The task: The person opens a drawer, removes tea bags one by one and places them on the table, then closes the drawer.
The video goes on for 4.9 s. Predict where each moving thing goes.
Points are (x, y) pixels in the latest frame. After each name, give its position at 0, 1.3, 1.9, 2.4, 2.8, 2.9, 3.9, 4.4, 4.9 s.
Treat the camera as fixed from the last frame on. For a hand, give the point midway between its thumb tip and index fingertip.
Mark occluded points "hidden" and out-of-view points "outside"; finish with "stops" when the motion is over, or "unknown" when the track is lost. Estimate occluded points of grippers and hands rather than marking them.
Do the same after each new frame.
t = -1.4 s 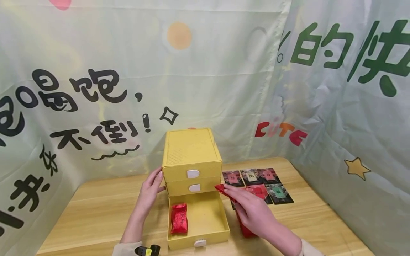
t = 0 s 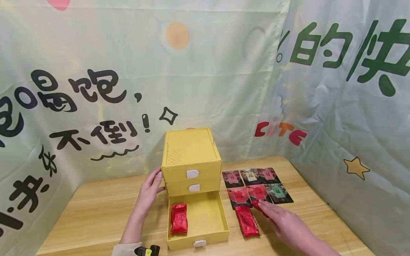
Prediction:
red foil tea bag: (263, 211) (266, 221) (265, 219) (263, 215) stops
red foil tea bag: (179, 218) (179, 218) (179, 218) (179, 218) (179, 218) (179, 218) (182, 224) (184, 222) (191, 224)
right hand: (268, 214) (263, 227) (243, 206) (210, 209) (188, 216) (186, 216) (185, 220) (191, 223) (195, 224)

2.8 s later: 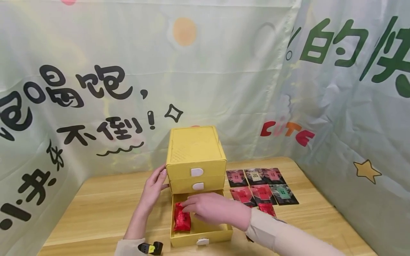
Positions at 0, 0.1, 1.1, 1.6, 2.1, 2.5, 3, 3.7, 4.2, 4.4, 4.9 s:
red foil tea bag: (182, 217) (182, 217) (185, 222) (187, 221) (195, 222) (196, 217) (204, 207) (238, 196) (270, 199) (280, 202) (289, 214)
right hand: (192, 214) (189, 214) (189, 218) (194, 222) (198, 222) (200, 216) (210, 205) (244, 194) (279, 196) (288, 201) (296, 211)

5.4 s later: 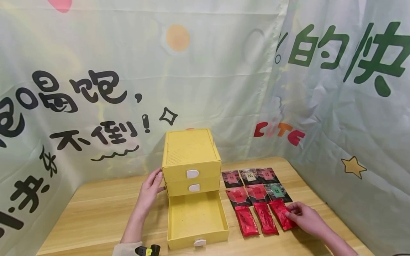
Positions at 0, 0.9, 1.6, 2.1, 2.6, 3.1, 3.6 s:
yellow drawer with white handle: (198, 223) (198, 223) (198, 223) (198, 223) (197, 222) (196, 213) (195, 207)
right hand: (291, 213) (272, 198) (212, 225) (198, 253) (198, 253) (200, 235) (202, 222)

